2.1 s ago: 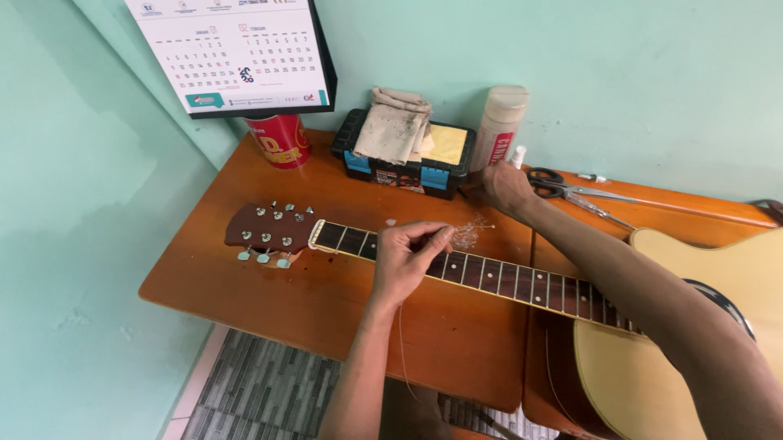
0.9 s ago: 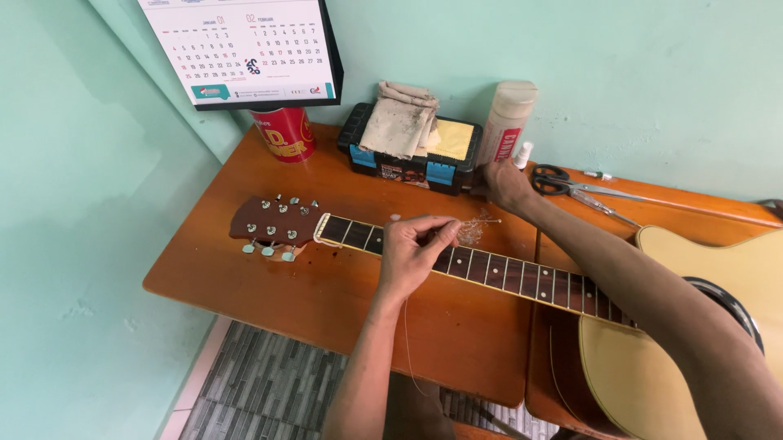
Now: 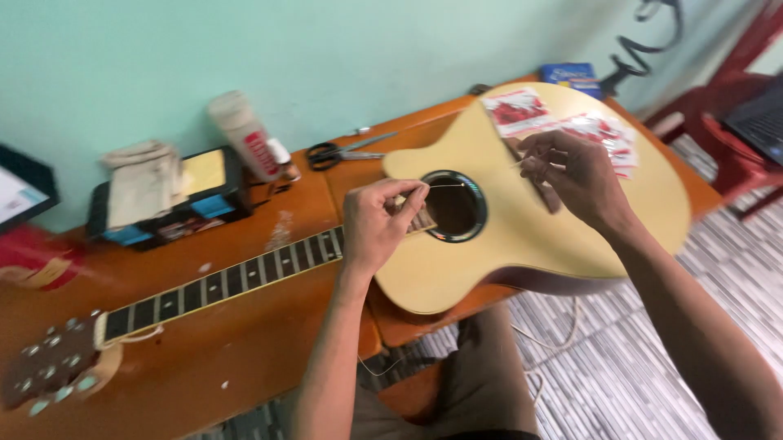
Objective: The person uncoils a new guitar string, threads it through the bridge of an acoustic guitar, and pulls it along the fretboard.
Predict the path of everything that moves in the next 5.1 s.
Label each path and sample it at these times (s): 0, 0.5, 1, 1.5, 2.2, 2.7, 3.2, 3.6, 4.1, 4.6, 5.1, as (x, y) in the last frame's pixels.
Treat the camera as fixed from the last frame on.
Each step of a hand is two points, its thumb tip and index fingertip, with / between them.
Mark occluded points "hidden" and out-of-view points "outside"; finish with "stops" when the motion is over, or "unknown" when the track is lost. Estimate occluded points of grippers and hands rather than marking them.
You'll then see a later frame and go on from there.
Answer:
thin metal guitar string: (360, 330) (439, 194) (442, 185) (440, 186) (442, 194) (439, 196) (440, 196) (440, 196) (441, 190) stops
small white bridge pin: (519, 163) (586, 170) (580, 170) (574, 172) (566, 175) (554, 175) (547, 176) (545, 180) (547, 180) (545, 180) (542, 174)
left hand: (424, 187)/(429, 191) (534, 166)/(532, 166) (535, 167)/(527, 176) (532, 169)/(524, 180) (538, 176)/(534, 181) (535, 178)/(537, 176) (536, 179)/(539, 178) (537, 179)/(540, 176) (535, 170)/(529, 179) (543, 165)/(531, 180) (535, 163)/(527, 179)
right hand: (524, 164)/(523, 150) (594, 168)/(598, 157) (586, 168)/(592, 154) (579, 170)/(586, 157) (570, 170)/(574, 158) (563, 167)/(558, 157) (552, 166)/(549, 167) (550, 176)/(547, 179) (548, 174)/(546, 179) (550, 176)/(546, 179) (555, 171)/(542, 175)

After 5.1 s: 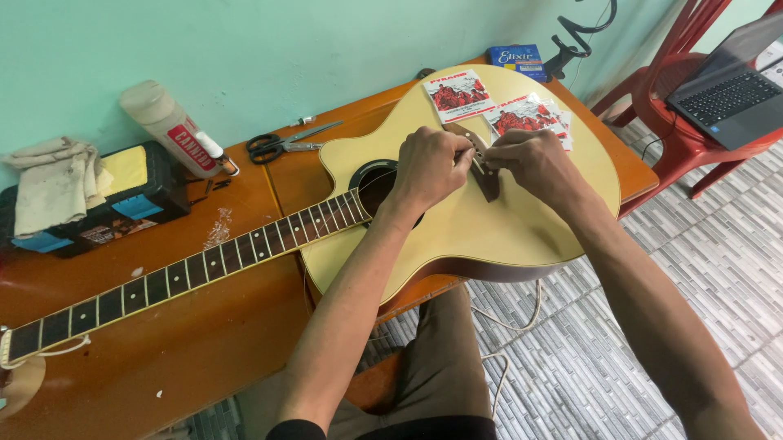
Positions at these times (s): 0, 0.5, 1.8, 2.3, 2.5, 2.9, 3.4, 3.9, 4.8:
left hand: (469, 149)/(462, 166) (476, 150)/(478, 155) (468, 152)/(473, 154) (469, 152)/(473, 154) (462, 154)/(462, 157) (450, 154)/(450, 168) (449, 165)/(442, 175) (452, 159)/(439, 178) (450, 172)/(453, 177)
right hand: (493, 157)/(482, 162) (500, 155)/(493, 163) (487, 153)/(486, 160) (489, 162)/(483, 154) (486, 171)/(482, 147) (481, 175)/(482, 146) (486, 180)/(489, 160) (486, 192)/(482, 163) (483, 177)/(486, 156)

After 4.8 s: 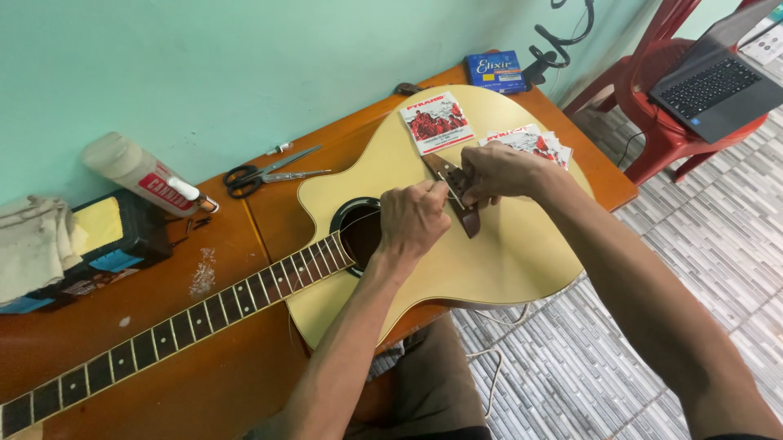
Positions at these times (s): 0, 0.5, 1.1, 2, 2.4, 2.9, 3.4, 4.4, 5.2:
thin metal guitar string: (358, 220) (359, 225) (346, 226) (350, 277) (297, 313) (320, 280) (345, 281) (407, 309) (407, 309)
small white bridge pin: hidden hidden hidden hidden (460, 184) (459, 189) (461, 193) (464, 201) (464, 201)
red and white Pyramid string packet: (520, 142) (520, 142) (520, 142) (520, 142) (520, 142) (520, 142) (520, 142) (516, 158) (524, 143)
left hand: (434, 202)/(438, 206) (440, 208)/(445, 203) (416, 203)/(423, 208) (351, 280)/(353, 290) (305, 304)/(311, 290) (304, 313)/(297, 299) (346, 273)/(343, 264) (256, 280)/(267, 277) (262, 282)/(267, 277)
right hand: (468, 203)/(470, 179) (464, 202)/(468, 179) (466, 202)/(467, 177) (467, 187)/(464, 185) (468, 188)/(462, 182) (484, 186)/(456, 186) (461, 191)/(443, 185) (534, 152)/(528, 142) (548, 159)/(566, 114)

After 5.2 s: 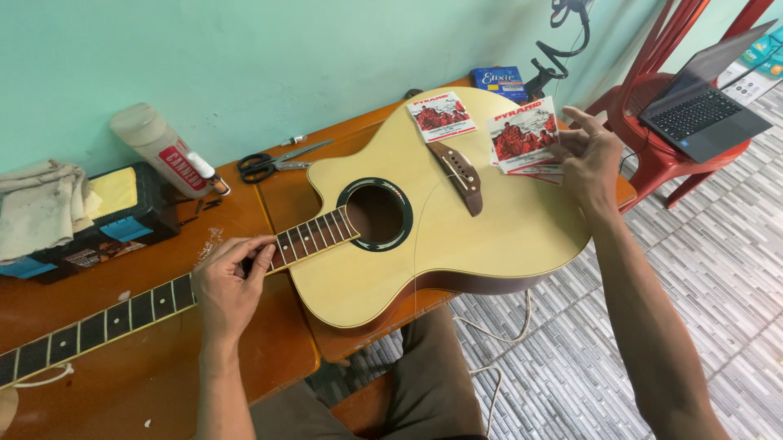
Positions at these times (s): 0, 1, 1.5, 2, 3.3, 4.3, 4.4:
red and white Pyramid string packet: (524, 134) (460, 126) (414, 160) (411, 161) (405, 176) (412, 163) (424, 153)
left hand: (269, 246)/(274, 241) (345, 191)/(353, 189) (392, 172)/(389, 178) (382, 167)/(386, 165) (377, 171)/(375, 149) (392, 170)/(385, 156) (386, 167)/(386, 158)
right hand: (547, 150)/(563, 107) (475, 139)/(487, 129) (434, 159)/(437, 150) (439, 152)/(448, 133) (460, 141)/(465, 117) (441, 165)/(442, 157) (443, 145)/(450, 148)

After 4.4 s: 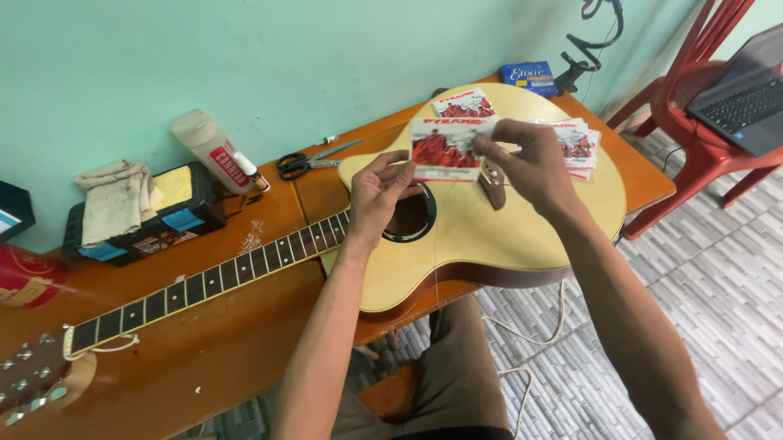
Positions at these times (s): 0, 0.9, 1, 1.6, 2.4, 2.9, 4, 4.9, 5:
red and white Pyramid string packet: (449, 148) (463, 112) (464, 116) (458, 120) stops
guitar string with yellow tag: hidden (515, 115) (516, 113) (549, 94) (422, 154) (415, 151) (417, 161) (423, 167) (423, 165)
left hand: (415, 163)/(415, 155) (416, 178)/(424, 176) (416, 177)/(423, 177) (413, 177)/(420, 172) (411, 165)/(398, 151) (399, 162)/(392, 152) (392, 159)/(387, 147) (403, 169)/(409, 157) (398, 163)/(408, 152)
right hand: (470, 142)/(477, 145) (491, 94)/(505, 88) (486, 102)/(497, 94) (553, 61)/(551, 64) (442, 137)/(446, 127) (448, 138)/(444, 119) (434, 161)/(438, 135) (441, 159)/(431, 144) (441, 158)/(432, 141)

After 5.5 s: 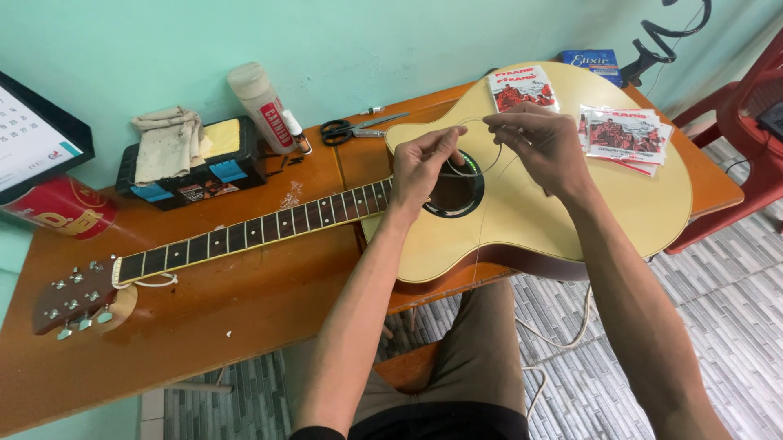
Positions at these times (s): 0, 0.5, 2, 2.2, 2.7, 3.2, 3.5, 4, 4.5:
guitar string with yellow tag: (475, 147) (463, 152) (457, 126) (457, 125) (463, 136) (476, 136) (472, 157) (466, 127) (359, 118)
left hand: (458, 130)/(466, 127) (441, 128)/(457, 132) (428, 123)/(440, 121) (425, 121)/(434, 121) (431, 125)/(447, 121) (449, 137)/(472, 134) (460, 145)/(486, 152) (433, 131)/(459, 129) (399, 126)/(418, 141)
right hand: (495, 131)/(485, 118) (486, 139)/(470, 120) (506, 119)/(509, 72) (516, 111)/(542, 55) (576, 78)/(556, 75) (495, 139)/(492, 124) (498, 135)/(487, 98) (509, 125)/(502, 109) (530, 119)/(509, 100)

